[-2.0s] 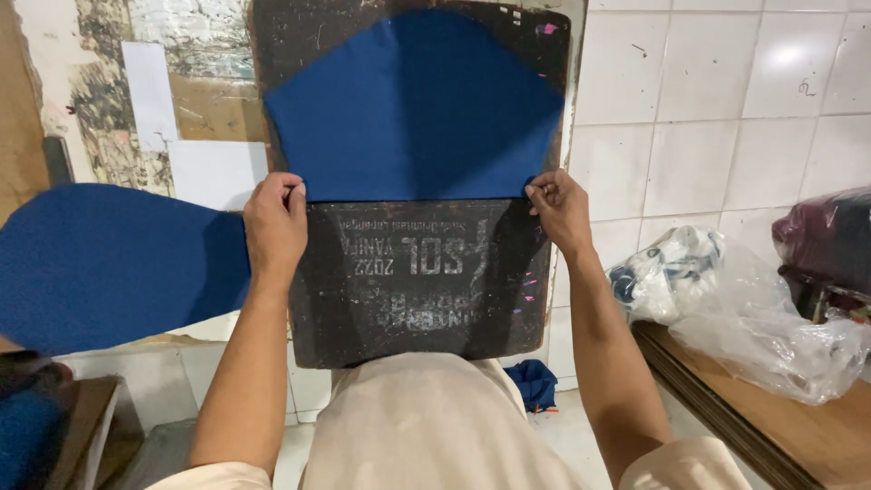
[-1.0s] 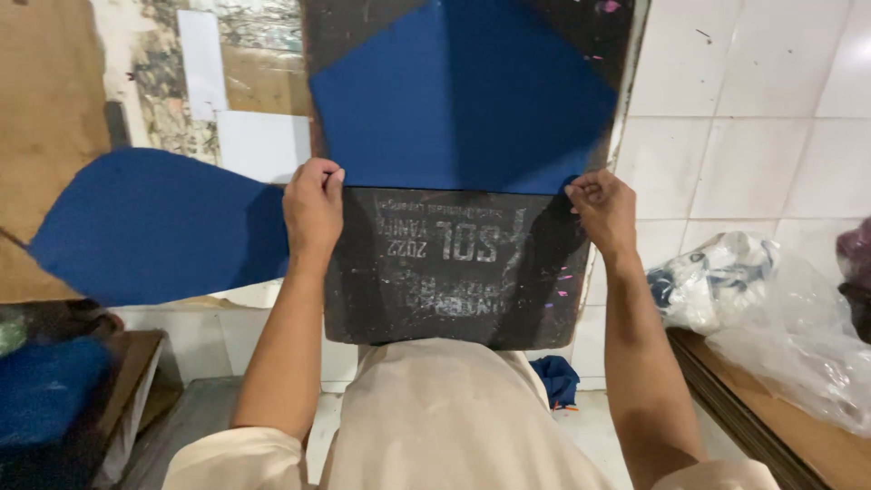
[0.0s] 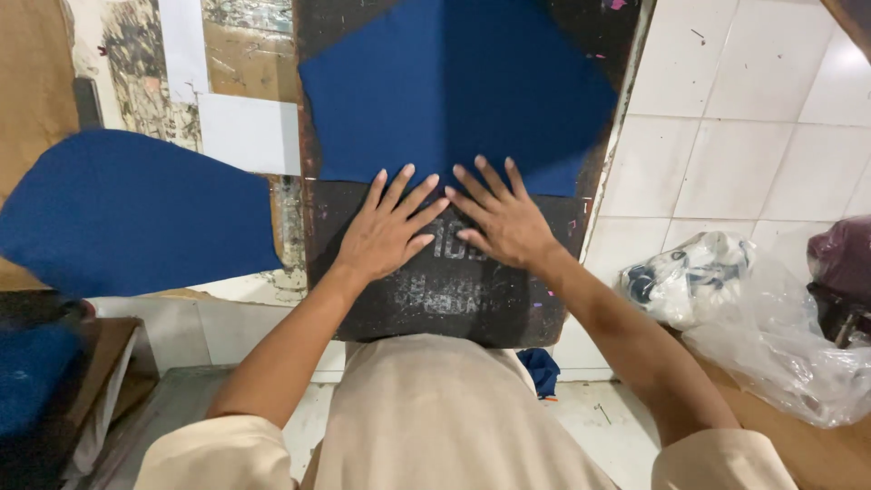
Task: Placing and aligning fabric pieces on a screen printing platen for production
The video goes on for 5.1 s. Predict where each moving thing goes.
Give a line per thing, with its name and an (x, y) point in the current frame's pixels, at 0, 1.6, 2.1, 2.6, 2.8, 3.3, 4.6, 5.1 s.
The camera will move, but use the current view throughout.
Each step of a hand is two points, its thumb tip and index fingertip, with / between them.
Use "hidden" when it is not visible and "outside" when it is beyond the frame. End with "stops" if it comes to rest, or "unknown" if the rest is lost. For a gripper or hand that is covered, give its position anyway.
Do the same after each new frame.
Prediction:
blue fabric sleeve piece: (136, 215) (136, 215) (136, 215) (136, 215) (136, 215) (131, 218) outside (270, 431)
left hand: (433, 238)/(447, 199) (404, 122)/(374, 65) (305, 333)/(276, 296) (297, 351)/(296, 345) (274, 332)/(272, 330) (246, 283)/(235, 265) outside outside
right hand: (456, 234)/(443, 192) (623, 153)/(660, 130) (521, 397)/(524, 377) (557, 341)/(569, 329) (529, 360)/(537, 349) (450, 383)/(453, 375) (531, 320)/(538, 310) (560, 273)/(594, 247)

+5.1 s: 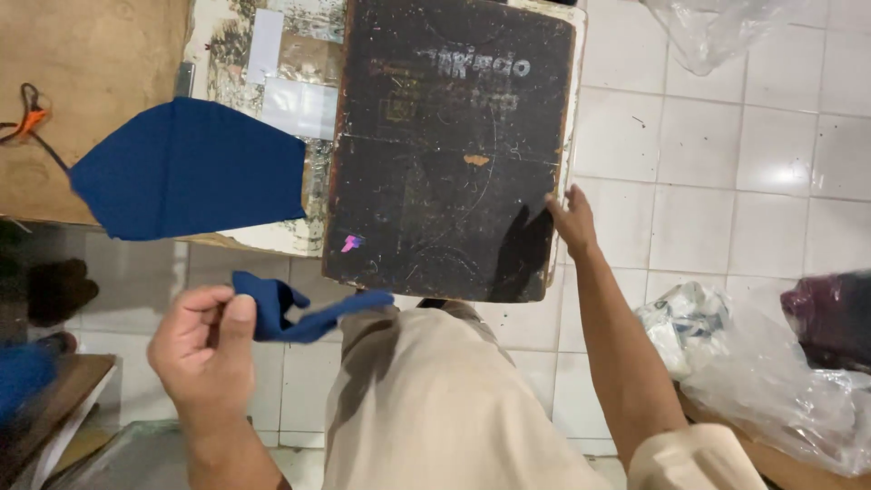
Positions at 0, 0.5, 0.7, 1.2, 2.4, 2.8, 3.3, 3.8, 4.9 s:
blue fabric sleeve piece: (288, 310) (342, 358) (383, 319) (418, 248) (465, 13) (453, 72) (452, 85) (452, 69) (450, 86)
left hand: (242, 299)/(231, 293) (307, 352)/(300, 346) (388, 316)/(387, 301) (415, 269)/(411, 252) (361, 16)/(370, 18) (367, 86)/(350, 62) (357, 53)/(346, 51) (367, 79)/(356, 64) (357, 108)/(357, 106)
right hand: (546, 196)/(572, 188) (539, 152)/(554, 152) (527, 159)/(549, 123) (442, 264)/(447, 263) (586, 53)/(575, 63) (543, 107)/(560, 91) (552, 81)/(559, 76) (543, 125)/(554, 125) (545, 147)/(547, 146)

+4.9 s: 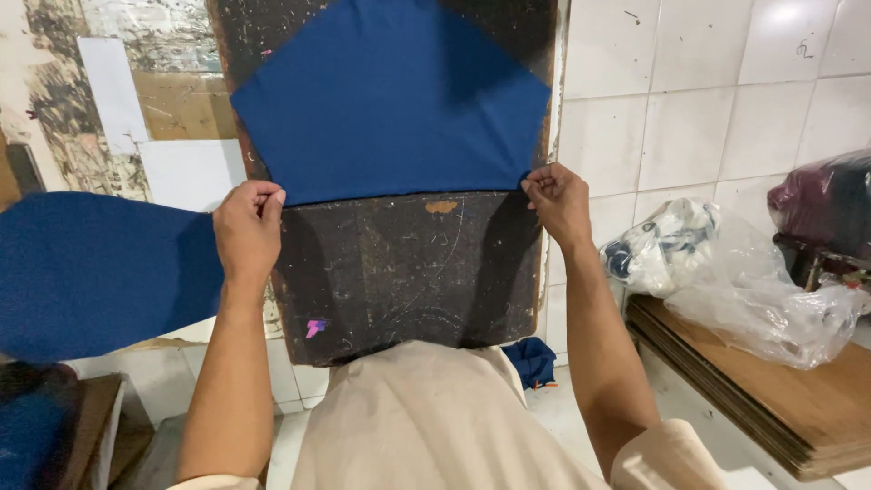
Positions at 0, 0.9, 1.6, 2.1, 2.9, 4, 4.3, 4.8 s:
left hand: (277, 194)/(277, 192) (280, 201)/(276, 199) (398, 249)/(404, 203) (217, 248)/(149, 240) (205, 344)/(180, 334) (226, 311)/(219, 308) (222, 306)/(221, 304) (128, 295)/(134, 305)
right hand: (527, 184)/(529, 180) (525, 191)/(529, 187) (420, 228)/(404, 187) (641, 153)/(643, 152) (501, 345)/(508, 336) (448, 366)/(457, 352) (415, 371)/(428, 358) (428, 372)/(441, 361)

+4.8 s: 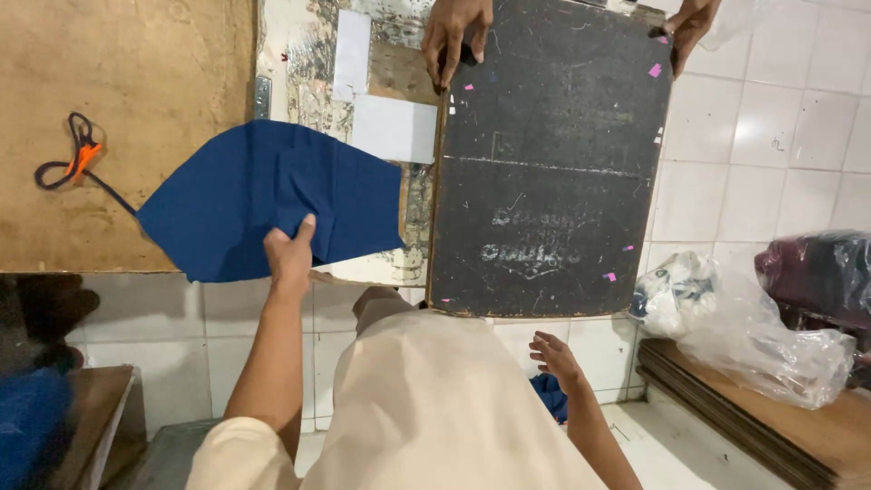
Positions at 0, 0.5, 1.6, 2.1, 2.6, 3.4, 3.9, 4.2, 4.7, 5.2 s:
blue fabric sleeve piece: (272, 201) (255, 206) (526, 259) (579, 192) (668, 16) (565, 85) (549, 94) (566, 84) stops
left hand: (308, 221)/(303, 234) (303, 231)/(307, 264) (663, 353)/(654, 363) (501, 159)/(478, 145) outside (480, 97)/(459, 77) (450, 62)/(447, 64) (487, 94)/(472, 84) (466, 137)/(474, 130) (470, 138)/(475, 132)
right hand: (536, 336)/(539, 334) (679, 303)/(679, 295) (574, 294)/(561, 272) (730, 201)/(730, 189) (808, 68)/(817, 52) (656, 112)/(677, 92) (648, 97)/(657, 94) (656, 135)/(662, 136) (643, 153)/(649, 150) (640, 161)/(642, 157)

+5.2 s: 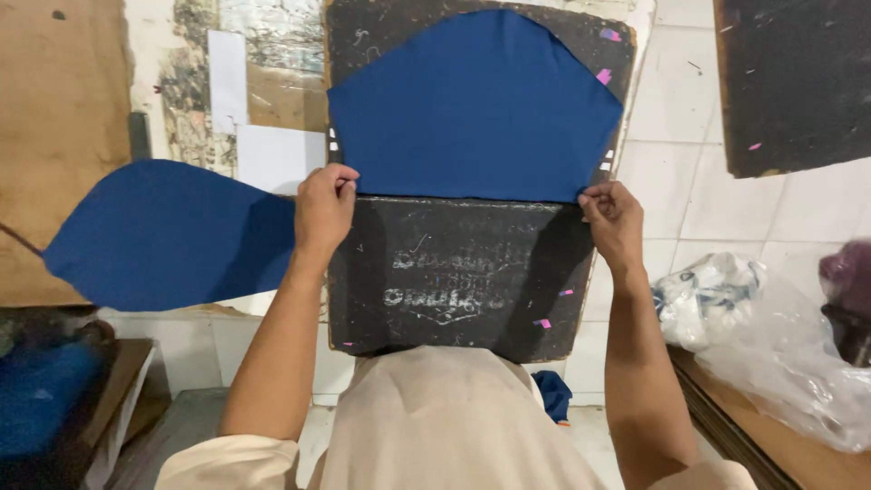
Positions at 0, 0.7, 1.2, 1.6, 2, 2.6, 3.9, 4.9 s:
left hand: (347, 184)/(354, 177) (346, 190)/(353, 183) (346, 190)/(355, 183) (345, 196)/(348, 188) (443, 251)/(446, 207) (365, 127)/(354, 103) (453, 146)/(439, 97) (402, 233)/(360, 190)
right hand: (582, 197)/(587, 191) (583, 205)/(585, 200) (581, 210)/(582, 204) (579, 215)/(581, 211) (460, 248)/(462, 199) (452, 259)/(456, 207) (483, 149)/(509, 102) (506, 247)/(547, 204)

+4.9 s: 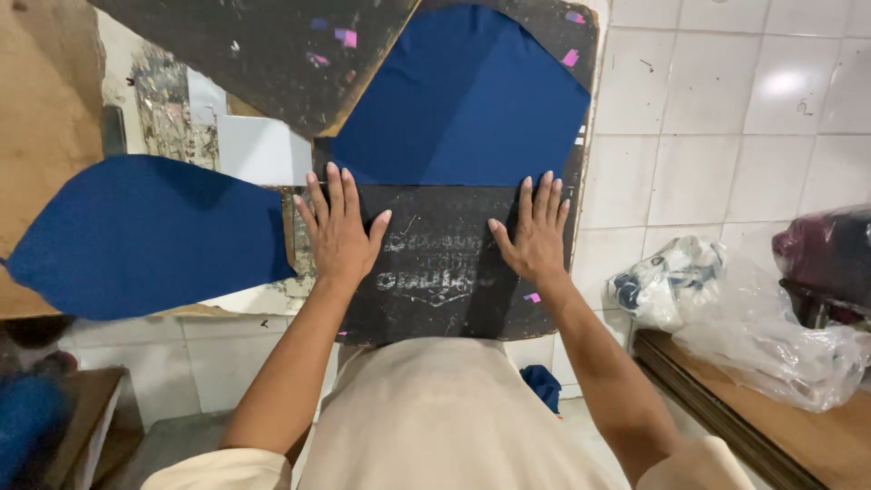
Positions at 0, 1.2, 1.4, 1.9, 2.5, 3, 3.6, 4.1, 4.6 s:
blue fabric sleeve piece: (147, 237) (147, 237) (147, 237) (147, 237) (150, 243) (19, 234) (455, 426) (484, 351) (464, 305)
left hand: (390, 213)/(346, 172) (335, 383)/(319, 372) (315, 362)/(309, 356) (287, 290)/(270, 273) (260, 277)/(256, 278) outside outside (376, 421)/(373, 414) (276, 322)/(285, 321)
right hand: (491, 222)/(528, 178) (522, 385)/(528, 376) (521, 356)/(527, 344) (465, 366)/(475, 357) (455, 352)/(465, 344) (490, 363)/(497, 354) outside/(425, 477) (620, 475)/(618, 470) (650, 328)/(650, 321)

